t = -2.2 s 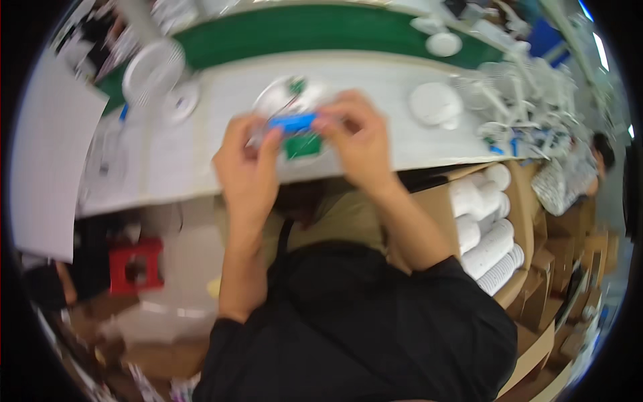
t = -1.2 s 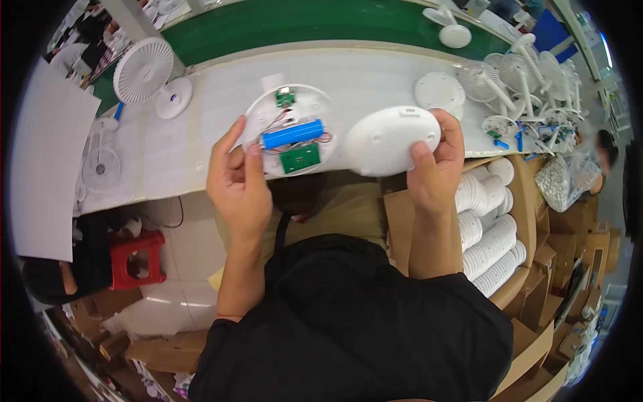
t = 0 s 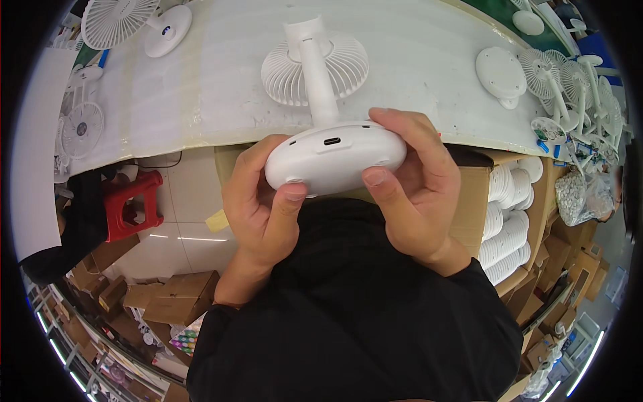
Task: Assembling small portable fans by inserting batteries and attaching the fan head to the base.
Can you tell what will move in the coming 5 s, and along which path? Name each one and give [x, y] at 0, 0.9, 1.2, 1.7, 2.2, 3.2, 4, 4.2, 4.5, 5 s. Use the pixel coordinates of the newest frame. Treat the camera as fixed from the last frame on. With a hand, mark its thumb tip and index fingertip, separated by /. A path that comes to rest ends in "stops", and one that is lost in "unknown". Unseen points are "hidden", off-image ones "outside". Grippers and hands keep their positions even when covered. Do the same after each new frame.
white portable fan: [321, 106] [367, 105] [374, 103] [383, 109] [262, 35] [119, 142] [96, 186] [96, 188] [94, 184] [132, 138]
round white base cover: [337, 166] [334, 224] [339, 219] [334, 230] [179, 195] [126, 196] [111, 208] [112, 208] [110, 206] [116, 217]
left hand: [304, 183]/[283, 133] [330, 188]/[320, 156] [333, 186]/[323, 150] [337, 208]/[322, 156] [194, 161]/[230, 114] [117, 171]/[111, 159] [97, 180]/[91, 169] [99, 181]/[93, 169] [97, 178]/[92, 166] [100, 190]/[102, 180]
right hand: [358, 176]/[371, 119] [339, 228]/[366, 205] [341, 216]/[368, 197] [344, 225]/[369, 209] [251, 222]/[204, 196] [146, 111]/[100, 78] [102, 173]/[60, 185] [100, 175]/[59, 187] [98, 171]/[58, 182] [147, 134]/[79, 151]

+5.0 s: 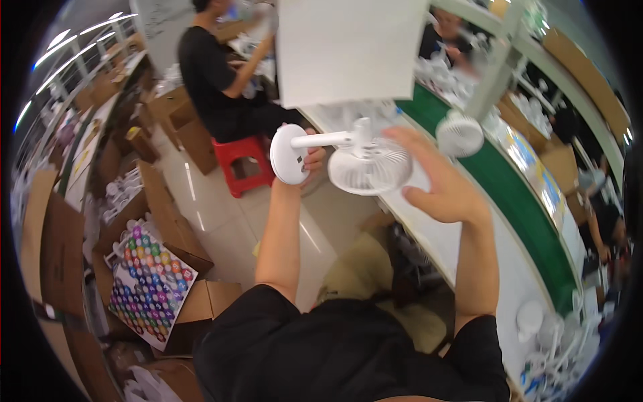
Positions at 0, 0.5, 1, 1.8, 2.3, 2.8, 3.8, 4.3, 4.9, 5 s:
white portable fan: [347, 156] [496, 231] [478, 233] [516, 237] [467, 223] [417, 81] [431, 55] [420, 47] [413, 60] [410, 60]
round white base cover: [279, 155] [495, 225] [471, 225] stops
blue cylindrical battery: hidden hidden hidden [515, 185] [471, 181] hidden hidden hidden hidden hidden
left hand: [292, 132]/[307, 135] [461, 206]/[463, 201] [469, 245]/[478, 211] [486, 266]/[502, 231] [435, 235]/[445, 212] [378, 71]/[393, 76] [419, 43]/[419, 44] [412, 45]/[409, 45] [406, 55]/[403, 55] [404, 54]/[400, 55]
right hand: [408, 188]/[389, 139] [496, 238]/[501, 229] [472, 241]/[479, 235] [528, 214]/[529, 210] [506, 232]/[504, 222] [490, 259]/[488, 255] [479, 265]/[478, 259] [484, 260]/[482, 255] [478, 263]/[477, 259] [479, 263]/[477, 260]

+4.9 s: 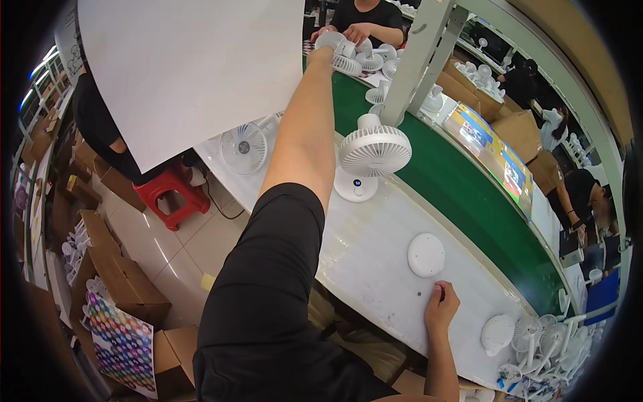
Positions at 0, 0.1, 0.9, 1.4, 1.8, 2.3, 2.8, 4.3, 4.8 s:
white portable fan: [340, 53] [336, 53] [309, 81] [335, 97] [335, 97] hidden hidden hidden hidden
round white base cover: [426, 254] [426, 254] [426, 254] [426, 254] [415, 246] [449, 277] [444, 276] hidden hidden
white portable fan: [379, 98] [379, 98] [379, 98] [379, 98] [379, 98] [379, 98] [391, 117] [453, 342] [446, 333]
blue cylindrical battery: hidden hidden [410, 151] [410, 151] [410, 151] [410, 151] [410, 151] [421, 354] [422, 350]
left hand: [330, 48]/[328, 49] [327, 48]/[324, 49] [341, 84]/[334, 77] [292, 195]/[298, 192] [394, 238]/[399, 225] [427, 275]/[437, 263] [372, 124]/[368, 113] [431, 309]/[433, 301] [432, 304]/[436, 295]
right hand: [440, 290]/[438, 285] [440, 290]/[439, 285] [439, 290]/[437, 286] [435, 287]/[434, 282] [421, 263]/[432, 249] [460, 270]/[468, 259] [458, 268]/[458, 263] [469, 324]/[477, 313] [449, 302]/[448, 298]

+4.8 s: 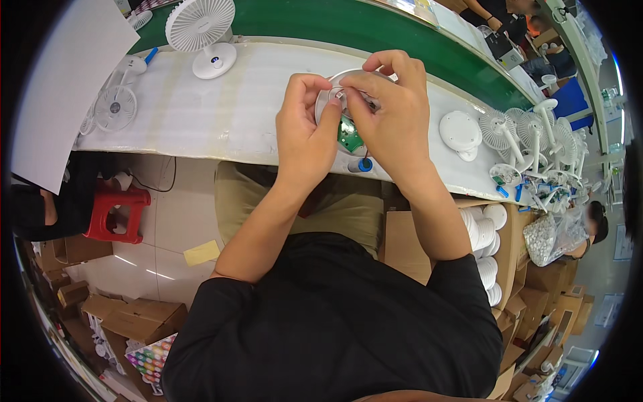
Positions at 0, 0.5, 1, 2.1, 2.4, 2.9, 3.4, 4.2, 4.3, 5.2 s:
round white base cover: hidden hidden [420, 85] [420, 85] [420, 85] [411, 82] [418, 111] [332, 143] [330, 150] [303, 185]
white portable fan: [350, 111] [381, 93] [395, 94] [371, 84] [348, 88] [343, 94] [344, 93] [345, 67] [345, 72] [330, 84]
blue cylindrical battery: [362, 165] [385, 148] [370, 170] [343, 86] [320, 88] [316, 98] [312, 123] hidden hidden hidden
left hand: [336, 104]/[331, 90] [349, 100]/[358, 85] [330, 93]/[330, 79] [324, 87]/[317, 85] [286, 94]/[283, 87] [285, 98]/[274, 66] [300, 135]/[289, 101] [293, 178]/[284, 137] [292, 181]/[283, 141] [244, 126]/[287, 139]
right hand: [356, 91]/[348, 85] [384, 74]/[376, 62] [377, 166]/[374, 146] [368, 93]/[369, 84] [402, 91]/[407, 87] [389, 95]/[406, 77] [391, 152]/[412, 117] [344, 173]/[374, 126] [338, 180]/[362, 130] [319, 209]/[328, 180]

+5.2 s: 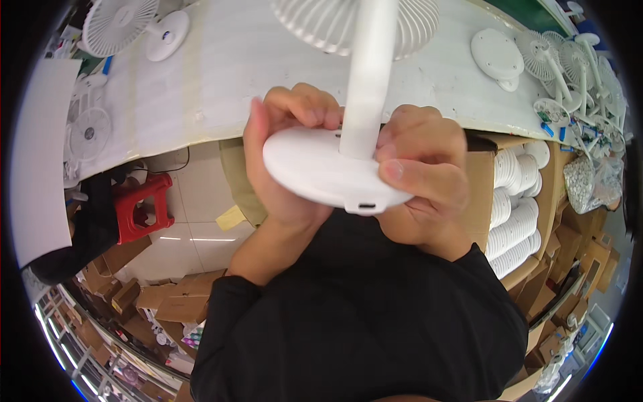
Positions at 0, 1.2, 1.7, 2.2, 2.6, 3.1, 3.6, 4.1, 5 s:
round white base cover: [332, 198] [297, 269] [297, 269] [261, 278] [284, 147] outside outside stops
white portable fan: [362, 100] [407, 251] [400, 237] [318, 284] [343, 68] outside outside stops
stack of round white covers: hidden hidden hidden hidden hidden hidden [486, 197] [486, 197] [457, 179]
left hand: [237, 105]/[298, 106] [248, 217]/[300, 202] [204, 188]/[278, 185] [216, 152]/[287, 159] [231, 93]/[249, 93] [268, 88]/[267, 80] [233, 90]/[233, 84] [223, 81]/[224, 77] [158, 78]/[161, 73]
right hand: [356, 195]/[364, 168] [313, 241]/[277, 137] [309, 238]/[285, 116] [322, 233]/[288, 101] [310, 158]/[286, 114] outside [437, 76]/[429, 68] [519, 149]/[524, 147] [454, 192]/[472, 169]

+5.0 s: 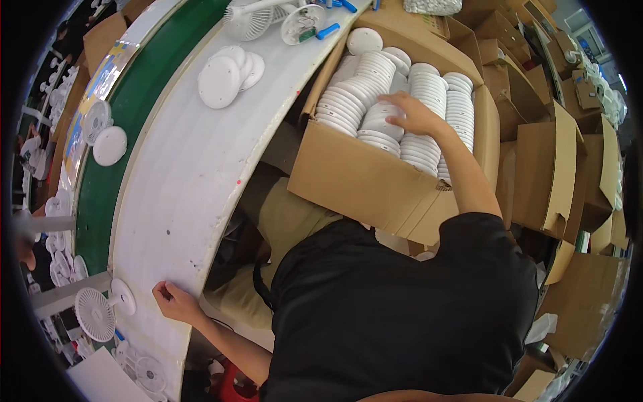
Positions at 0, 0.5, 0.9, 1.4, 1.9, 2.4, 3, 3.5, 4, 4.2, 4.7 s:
stack of round white covers: [384, 121] [410, 99] [277, 55] [245, 80] [229, 114] stops
left hand: [168, 286]/[166, 283] [205, 251]/[202, 247] [206, 240]/[204, 236] [216, 247]/[213, 245] [218, 275]/[215, 277] [216, 277]/[215, 280] [210, 265]/[209, 267] [207, 264]/[206, 267] [219, 275]/[217, 276] [215, 281]/[212, 281] [201, 291]/[199, 287]
right hand: [396, 129]/[386, 100] [421, 108]/[410, 78] [286, 59]/[293, 27] [267, 69]/[264, 44] [362, 6]/outside [349, 13]/outside [307, 46]/[296, 34] [284, 45]/[271, 38] [350, 21]/[342, 9] [366, 23]/outside [352, 4]/outside

